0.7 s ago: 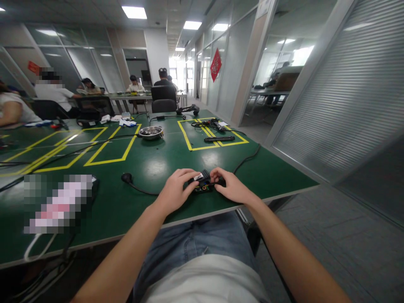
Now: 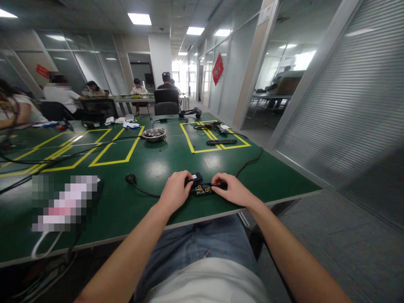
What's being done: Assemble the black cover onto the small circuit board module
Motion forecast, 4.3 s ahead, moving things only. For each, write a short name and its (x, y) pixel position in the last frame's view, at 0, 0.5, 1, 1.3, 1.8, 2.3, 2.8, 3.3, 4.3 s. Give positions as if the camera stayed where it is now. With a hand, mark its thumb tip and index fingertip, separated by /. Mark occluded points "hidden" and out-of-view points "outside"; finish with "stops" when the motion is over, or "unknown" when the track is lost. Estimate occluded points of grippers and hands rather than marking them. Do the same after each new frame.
black plastic cover with white label: (194, 178) (194, 179) (194, 179) (194, 179) (199, 177) (204, 186) (200, 180) (195, 179) (193, 178)
left hand: (189, 182)/(193, 180) (193, 191)/(193, 194) (190, 189)/(191, 194) (191, 188)/(193, 190) (195, 182)/(200, 176) (201, 192)/(206, 186) (197, 186)/(201, 179) (192, 191)/(193, 193) (191, 182)/(194, 178)

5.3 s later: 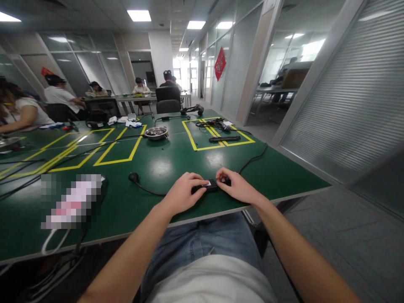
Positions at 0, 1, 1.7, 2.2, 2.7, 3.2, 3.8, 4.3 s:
black plastic cover with white label: (206, 184) (197, 176) (197, 176) (197, 176) (198, 172) (208, 185) (197, 177) (197, 176)
left hand: (204, 188)/(210, 184) (195, 185)/(195, 187) (193, 188)/(194, 191) (195, 183)/(198, 185) (195, 178)/(198, 173) (204, 191)/(210, 186) (194, 181)/(195, 184) (194, 186)/(194, 190)

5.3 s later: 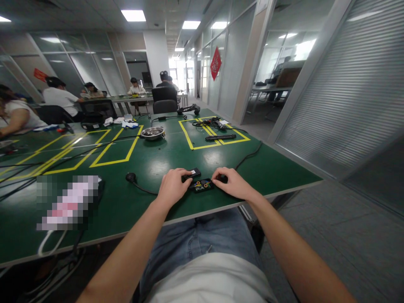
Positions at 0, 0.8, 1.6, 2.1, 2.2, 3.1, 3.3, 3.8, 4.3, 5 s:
black plastic cover with white label: (192, 173) (203, 183) (195, 175) (195, 175) (195, 175) (203, 183) (204, 183) (194, 176) stops
left hand: (190, 179)/(192, 175) (198, 187)/(203, 182) (192, 186)/(192, 189) (192, 187)/(193, 191) (191, 180)/(194, 182) (199, 189)/(204, 184) (199, 189)/(204, 184) (187, 179)/(190, 179) (192, 185)/(193, 188) (191, 185)/(192, 190)

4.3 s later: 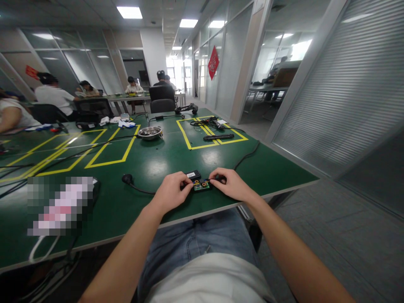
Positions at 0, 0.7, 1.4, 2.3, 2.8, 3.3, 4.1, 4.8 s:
black plastic cover with white label: (192, 175) (192, 175) (192, 175) (188, 173) (203, 184) (194, 173) (191, 176) (191, 176)
left hand: (190, 185)/(191, 188) (189, 185)/(190, 190) (191, 188)/(191, 191) (185, 178)/(187, 174) (200, 190)/(206, 184) (192, 179)/(194, 172) (191, 185)/(192, 189) (188, 179)/(191, 176)

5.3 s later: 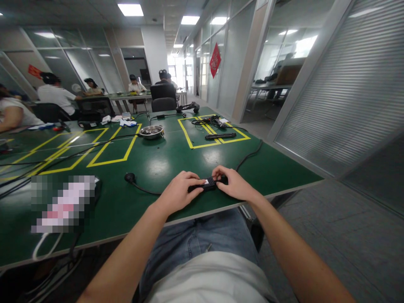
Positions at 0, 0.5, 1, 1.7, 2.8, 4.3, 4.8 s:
black plastic cover with white label: (205, 183) (193, 172) (194, 175) (194, 175) (197, 170) (195, 176) (195, 176)
left hand: (202, 189)/(207, 183) (190, 178)/(191, 174) (194, 187)/(194, 189) (195, 186)/(194, 190) (192, 177)/(196, 170) (192, 184)/(192, 188) (192, 185)/(192, 189)

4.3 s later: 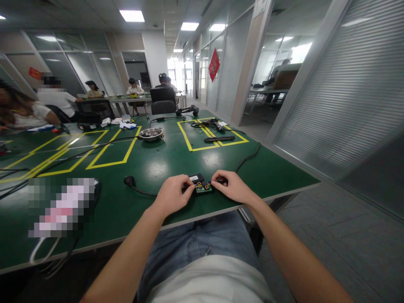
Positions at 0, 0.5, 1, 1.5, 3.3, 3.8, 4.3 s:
black plastic cover with white label: (194, 178) (194, 178) (192, 177) (203, 185) (206, 187) (203, 185) (201, 183)
left hand: (192, 186)/(191, 191) (191, 188)/(191, 192) (188, 182)/(191, 178) (198, 192)/(202, 186) (204, 195)/(207, 186) unknown
right hand: (211, 183)/(212, 185) (213, 183)/(214, 186) (215, 184)/(212, 183) (219, 187)/(210, 180) unknown

